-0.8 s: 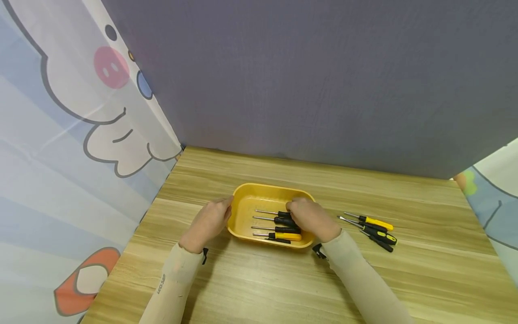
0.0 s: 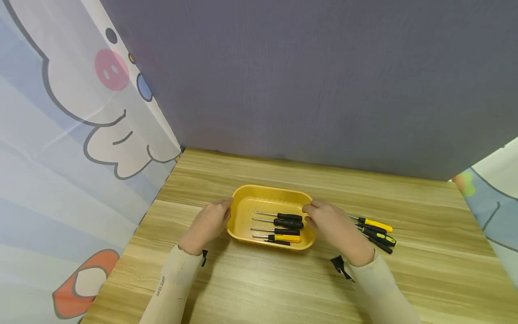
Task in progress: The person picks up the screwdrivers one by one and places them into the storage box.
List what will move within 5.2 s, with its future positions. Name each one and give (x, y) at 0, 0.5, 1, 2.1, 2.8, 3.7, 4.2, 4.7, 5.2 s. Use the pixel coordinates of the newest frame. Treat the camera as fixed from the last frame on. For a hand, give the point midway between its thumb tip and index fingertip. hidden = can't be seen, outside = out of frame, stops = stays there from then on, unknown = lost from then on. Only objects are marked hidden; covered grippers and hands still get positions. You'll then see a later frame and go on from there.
black flathead screwdriver with yellow markings: (371, 232) hidden hidden (368, 231) (368, 227) (369, 229) (368, 228) (363, 224) (347, 208)
right hand: (308, 221) (331, 221) (354, 224) (386, 242) (388, 244) (387, 243) (387, 242) (381, 234) (362, 216)

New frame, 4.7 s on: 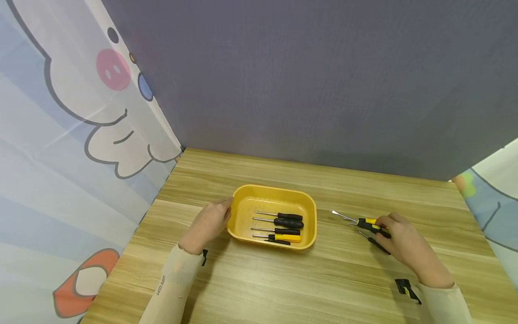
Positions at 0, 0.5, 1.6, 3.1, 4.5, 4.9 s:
black flathead screwdriver with yellow markings: (363, 224) (347, 208) (280, 205) stops
right hand: (381, 234) (362, 216) (294, 208) (321, 215) (382, 226) (382, 227)

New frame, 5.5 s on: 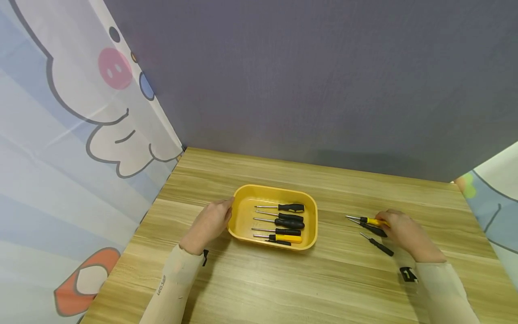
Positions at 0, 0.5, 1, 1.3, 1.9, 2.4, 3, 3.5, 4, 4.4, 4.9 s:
yellow-handled screwdriver: (369, 221) (368, 217) (354, 207) (336, 201) (294, 202) (285, 208) (284, 212) stops
right hand: (383, 228) (383, 224) (368, 214) (349, 207) (307, 206) (296, 211) (295, 213) (311, 216) (340, 218) (363, 223) (378, 233)

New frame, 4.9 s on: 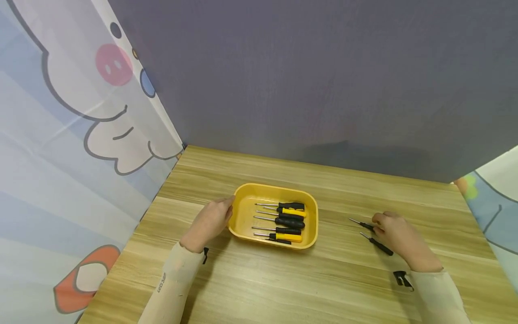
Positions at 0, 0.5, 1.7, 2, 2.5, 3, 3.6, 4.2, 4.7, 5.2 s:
black-handled screwdriver: (367, 226) (369, 226) (360, 222) (342, 220) (297, 219) (282, 231) (283, 239) stops
right hand: (379, 233) (378, 236) (370, 233) (353, 229) (308, 229) (294, 240) (298, 239) (318, 231) (361, 237) (386, 250)

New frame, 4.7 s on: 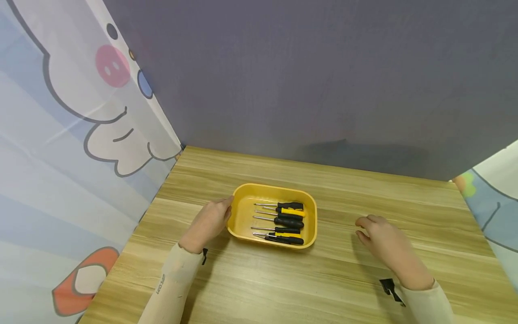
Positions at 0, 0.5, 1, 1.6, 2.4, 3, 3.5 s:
small thin black screwdriver: (375, 242) (375, 242) (377, 244) (377, 242) (341, 217) (291, 214) (273, 223)
right hand: (360, 236) (385, 248) (384, 256) (384, 253) (350, 226) (299, 223) (280, 228)

